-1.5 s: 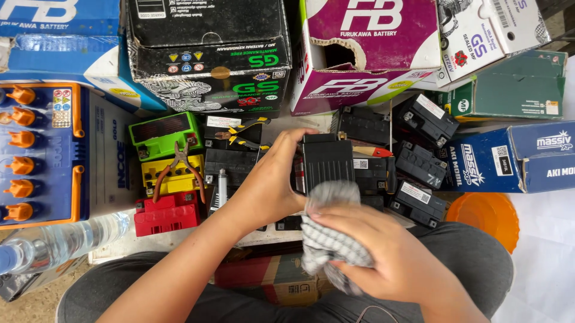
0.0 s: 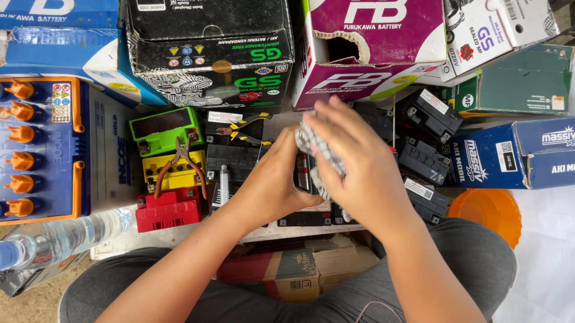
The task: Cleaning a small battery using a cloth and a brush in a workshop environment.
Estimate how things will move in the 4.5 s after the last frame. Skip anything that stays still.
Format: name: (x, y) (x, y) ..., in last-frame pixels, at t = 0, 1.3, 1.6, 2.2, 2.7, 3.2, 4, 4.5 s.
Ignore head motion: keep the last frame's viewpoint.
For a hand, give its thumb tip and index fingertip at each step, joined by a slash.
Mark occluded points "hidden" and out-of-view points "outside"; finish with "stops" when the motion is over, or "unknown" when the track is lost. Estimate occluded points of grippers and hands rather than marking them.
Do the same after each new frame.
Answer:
grey and white checked cloth: (323, 157) (317, 177) (319, 141) (313, 171) (311, 144) (314, 160) (317, 197) (312, 153)
left hand: (320, 198)/(315, 134) (311, 189)/(315, 128) (322, 199)/(312, 129) (308, 186)/(310, 129) (320, 196)/(312, 135) (324, 192)/(313, 131) (315, 196)/(314, 131) (320, 198)/(310, 127)
right hand: (320, 152)/(306, 114) (313, 172)/(306, 150) (313, 106)/(309, 83) (315, 166)/(305, 144) (311, 124)/(302, 97) (313, 140)/(304, 119) (315, 197)/(307, 179) (309, 131)/(299, 108)

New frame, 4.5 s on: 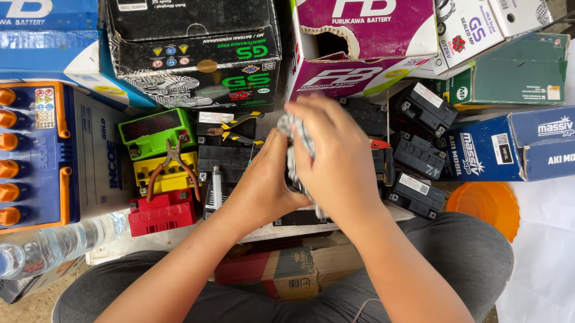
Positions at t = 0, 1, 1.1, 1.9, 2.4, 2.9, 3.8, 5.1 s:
grey and white checked cloth: (303, 153) (302, 142) (310, 164) (312, 103) (311, 152) (289, 97) (267, 123) (273, 103)
left hand: (314, 197)/(301, 126) (314, 199)/(301, 136) (313, 199)/(303, 131) (329, 197)/(302, 130) (313, 198)/(302, 129) (329, 196)/(301, 140) (313, 192)/(306, 140) (328, 198)/(293, 115)
right hand: (300, 130)/(288, 107) (297, 111)/(286, 90) (308, 134)/(294, 116) (307, 70)/(300, 53) (309, 123)/(300, 107) (290, 76)/(274, 62) (269, 114)/(250, 94) (275, 92)/(257, 72)

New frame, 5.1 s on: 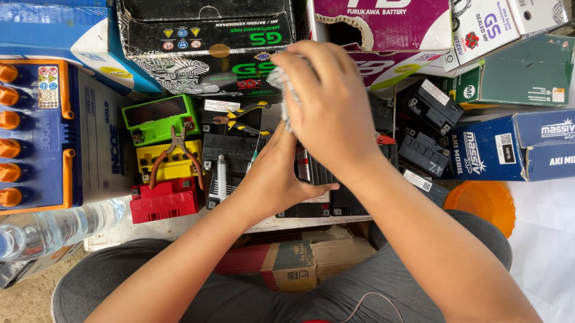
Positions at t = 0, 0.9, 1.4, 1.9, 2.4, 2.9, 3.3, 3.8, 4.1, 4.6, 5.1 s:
grey and white checked cloth: (289, 90) (283, 93) (281, 100) (285, 121) (280, 78) (318, 120) (331, 174) (320, 156) (321, 157) (370, 195) (336, 176)
left hand: (337, 189)/(306, 104) (335, 187)/(312, 116) (335, 186)/(311, 120) (333, 187)/(310, 126) (338, 186)/(313, 118) (337, 188)/(313, 120) (324, 186)/(316, 120) (318, 184)/(315, 115) (323, 183)/(315, 121) (329, 193)/(319, 119) (325, 189)/(319, 120)
right hand: (292, 79)/(275, 57) (288, 80)/(271, 65) (282, 83)/(264, 78) (286, 116)/(273, 103) (280, 66)/(264, 52) (317, 90)/(307, 77) (326, 172)/(322, 156) (320, 127)/(309, 111) (318, 144)/(317, 127) (357, 190)/(367, 159) (332, 182)/(329, 162)

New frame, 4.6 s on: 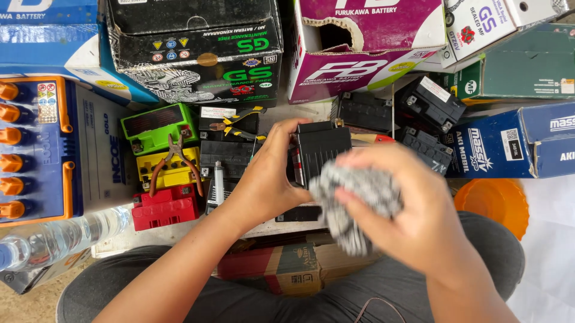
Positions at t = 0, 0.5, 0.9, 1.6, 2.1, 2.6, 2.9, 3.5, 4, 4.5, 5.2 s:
small black battery with red label: (323, 154) (323, 153) (323, 158) (321, 158) (325, 158) (328, 160) (334, 161) (330, 163) (324, 166) (321, 168) (318, 168)
grey and white checked cloth: (354, 201) (323, 181) (312, 149) (311, 160) (405, 215) (396, 154) (367, 153) (362, 155) (356, 159) (386, 157) (319, 165)
left hand: (322, 197)/(307, 124) (317, 194)/(307, 125) (314, 197)/(304, 127) (314, 195)/(305, 127) (332, 192)/(307, 127) (318, 187)/(333, 169) (322, 184)/(339, 175) (317, 189)/(334, 181) (314, 191)/(330, 180) (320, 216)/(290, 117) (317, 216)/(303, 126)
right hand: (341, 196)/(349, 164) (320, 187)/(315, 168) (304, 130)/(301, 112) (304, 146)/(303, 127) (377, 195)/(374, 196) (424, 108)/(401, 104) (356, 142)/(361, 112) (340, 157)/(352, 124) (336, 163)/(348, 131) (373, 152)/(397, 113) (313, 179)/(310, 149)

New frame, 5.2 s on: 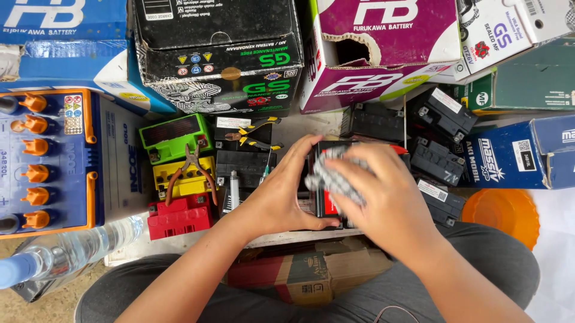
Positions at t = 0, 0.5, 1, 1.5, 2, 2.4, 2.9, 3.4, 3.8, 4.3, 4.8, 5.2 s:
grey and white checked cloth: (338, 177) (333, 200) (338, 188) (337, 140) (365, 210) (364, 156) (359, 159) (359, 165) (367, 182) (372, 171) (373, 169) (371, 200)
left hand: (335, 228)/(321, 138) (323, 224)/(319, 139) (331, 225)/(321, 139) (336, 225)/(320, 138) (336, 227)/(320, 138) (337, 227)/(318, 138) (336, 227)/(317, 138) (336, 227)/(327, 138) (341, 213)/(327, 136) (339, 206)/(324, 136) stops
right hand: (331, 190)/(330, 161) (330, 212)/(326, 187) (333, 203)/(334, 169) (335, 142)/(339, 115) (359, 213)/(360, 186) (354, 145)/(361, 127) (354, 160)/(355, 133) (355, 168)/(356, 141) (361, 198)/(353, 173) (362, 164)/(363, 147) (368, 158)/(365, 143) (365, 189)/(363, 177)

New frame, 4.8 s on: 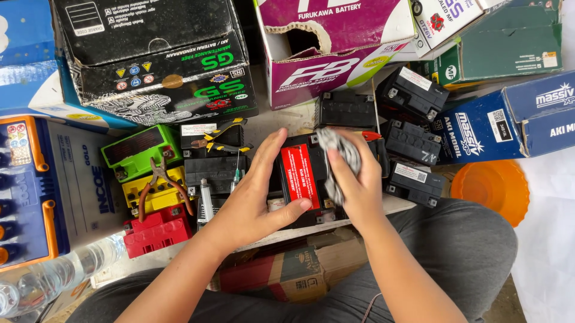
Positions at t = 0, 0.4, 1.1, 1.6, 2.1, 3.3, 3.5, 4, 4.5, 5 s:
grey and white checked cloth: (340, 161) (342, 192) (339, 174) (330, 142) (343, 198) (342, 181) (345, 208) (344, 188) (366, 208) (225, 159)
left hand: (306, 204)/(284, 134) (305, 203)/(281, 133) (305, 203)/(280, 133) (306, 204)/(280, 134) (305, 204)/(279, 134) (305, 202)/(278, 134) (305, 202)/(278, 134) (306, 202)/(279, 134) (307, 258)/(273, 164) (223, 163)/(205, 132)
right hand: (332, 151)/(330, 135) (334, 183)/(333, 169) (333, 171)/(332, 152) (329, 137)/(328, 121) (337, 195)/(341, 172) (330, 165)/(326, 154) (336, 192)/(332, 182) (330, 174)/(328, 162) (391, 200)/(389, 172) (280, 242)/(282, 122)

